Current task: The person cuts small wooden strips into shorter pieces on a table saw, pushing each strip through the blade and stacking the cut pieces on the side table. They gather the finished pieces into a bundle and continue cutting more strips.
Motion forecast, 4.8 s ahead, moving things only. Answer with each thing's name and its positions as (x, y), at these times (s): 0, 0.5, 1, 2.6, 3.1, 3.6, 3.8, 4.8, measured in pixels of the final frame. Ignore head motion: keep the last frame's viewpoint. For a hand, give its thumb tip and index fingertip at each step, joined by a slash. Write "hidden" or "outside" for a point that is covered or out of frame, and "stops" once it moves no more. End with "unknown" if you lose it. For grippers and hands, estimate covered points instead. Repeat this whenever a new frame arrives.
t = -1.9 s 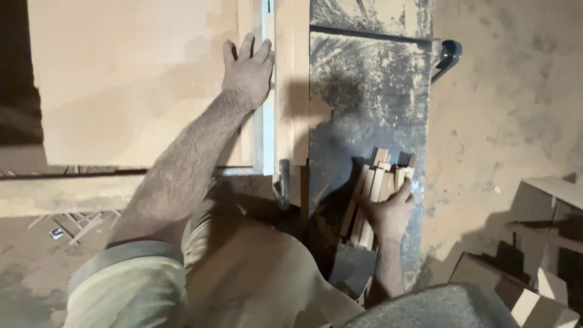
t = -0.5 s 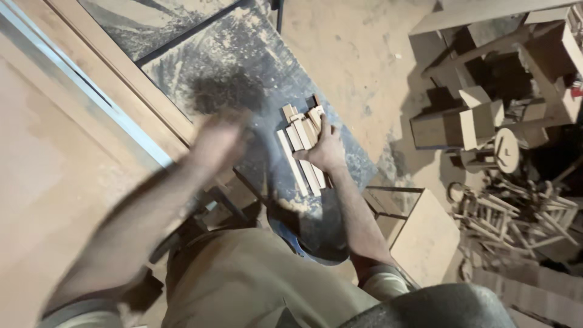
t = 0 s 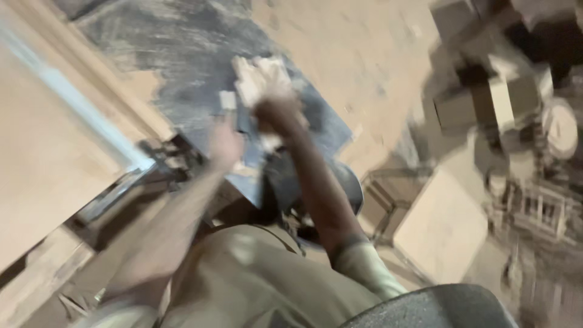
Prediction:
bundle of wooden strips: (264, 96) (262, 99) (265, 92) (275, 101) (270, 105) (254, 106) (250, 105) (260, 108)
small wooden strip: (229, 123) (185, 128) (139, 134) hidden hidden hidden hidden hidden
small wooden strip: hidden hidden hidden hidden (256, 122) (215, 119) (129, 115) (100, 94)
left hand: (232, 133)/(224, 101) (126, 160)/(118, 155) (141, 137)/(124, 117) unknown
right hand: (248, 105)/(271, 61) (237, 102)/(260, 57) (248, 104)/(274, 50) (261, 116)/(286, 68) (258, 116)/(288, 63) (236, 117)/(266, 66) (235, 120)/(260, 66) (249, 127)/(270, 72)

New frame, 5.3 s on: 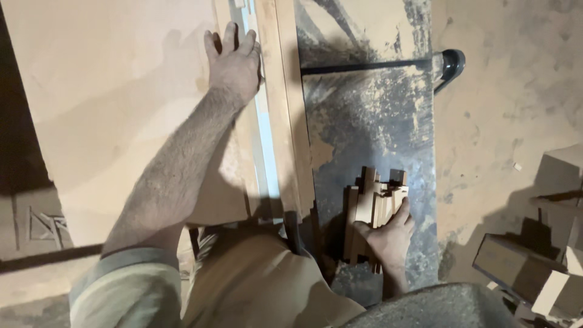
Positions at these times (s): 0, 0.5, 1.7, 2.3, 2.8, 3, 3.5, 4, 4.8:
bundle of wooden strips: (375, 217) (369, 217) (383, 198) (384, 206) (384, 210) (384, 211) (376, 208) (376, 199) (382, 197)
small wooden strip: hidden (348, 221) (270, 154) (265, 110) (255, 51) outside hidden hidden hidden
small wooden strip: hidden hidden hidden hidden hidden hidden (354, 219) (348, 206) (324, 206)
left hand: (253, 70)/(253, 43) (274, 17)/outside (273, 162)/(271, 147) (260, 113)/(262, 90) (252, 57)/(251, 27) (246, 16)/outside (355, 184)/(361, 158) (342, 225)/(353, 193) (316, 222)/(317, 204)
right hand: (357, 223)/(410, 199) (355, 225)/(413, 201) (361, 202)/(417, 178) (363, 211)/(414, 184) (363, 217)/(415, 193) (362, 216)/(417, 192) (364, 213)/(418, 191) (360, 199)/(413, 179) (362, 199)/(417, 176)

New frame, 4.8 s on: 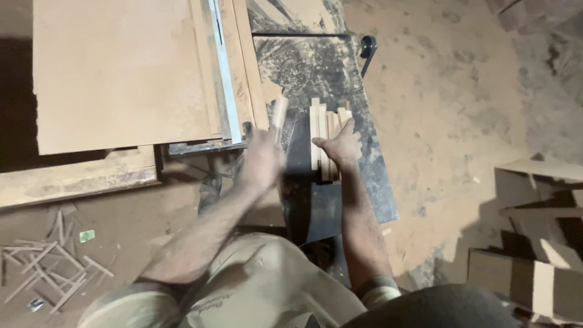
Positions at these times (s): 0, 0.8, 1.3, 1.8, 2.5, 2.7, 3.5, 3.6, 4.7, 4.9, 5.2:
bundle of wooden strips: (331, 139) (334, 144) (336, 151) (333, 153) (326, 141) (326, 141) (334, 141) (334, 141) (331, 148) (325, 146) (331, 144)
small wooden strip: (276, 130) (234, 104) (222, 54) hidden hidden hidden hidden hidden hidden hidden hidden
small wooden strip: hidden hidden hidden hidden (302, 125) (300, 125) (227, 94) (226, 91) outside outside outside
left hand: (272, 148)/(272, 135) (233, 119)/(231, 99) (223, 65)/(224, 49) (220, 6)/outside (305, 150)/(308, 133) (305, 138)/(305, 122) (231, 111)/(230, 100) (230, 108)/(230, 98) unknown
right hand: (313, 141)/(354, 118) (318, 148)/(357, 123) (320, 156)/(355, 131) (317, 158)/(360, 135) (310, 145)/(355, 125) (309, 143)/(350, 120) (316, 148)/(353, 123) (315, 149)/(353, 123) (316, 151)/(357, 126) (313, 153)/(357, 131) (315, 152)/(359, 130)

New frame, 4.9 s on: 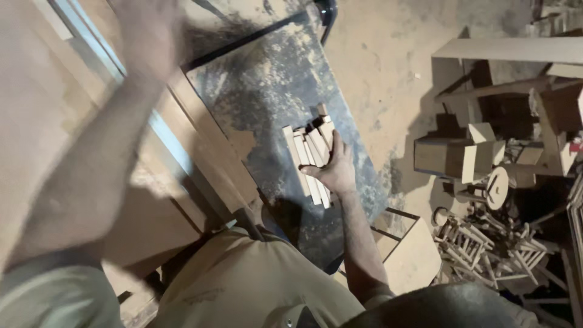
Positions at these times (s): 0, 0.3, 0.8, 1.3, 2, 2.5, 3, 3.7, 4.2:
bundle of wooden strips: (312, 159) (316, 155) (320, 148) (320, 144) (324, 151) (325, 156) (320, 153) (315, 143) (313, 141)
small wooden strip: (296, 161) (296, 160) (292, 173) (203, 180) (158, 120) (116, 56) (71, 36) stops
small wooden strip: hidden hidden hidden hidden hidden hidden (308, 164) (295, 156) (286, 159)
left hand: (207, 46)/(206, 18) (294, 159)/(292, 146) (282, 162)/(284, 147) (205, 174)/(193, 159) (162, 120)/(144, 92) (109, 46)/(97, 21) (214, 82)/(205, 68) (295, 155)/(291, 135) (286, 161)/(283, 151)
right hand: (302, 173)/(338, 132) (304, 169)/(341, 131) (302, 161)/(337, 119) (302, 157)/(332, 118) (308, 166)/(336, 129) (310, 170)/(339, 133) (311, 169)/(342, 132) (304, 156)/(335, 116) (304, 157)/(330, 115)

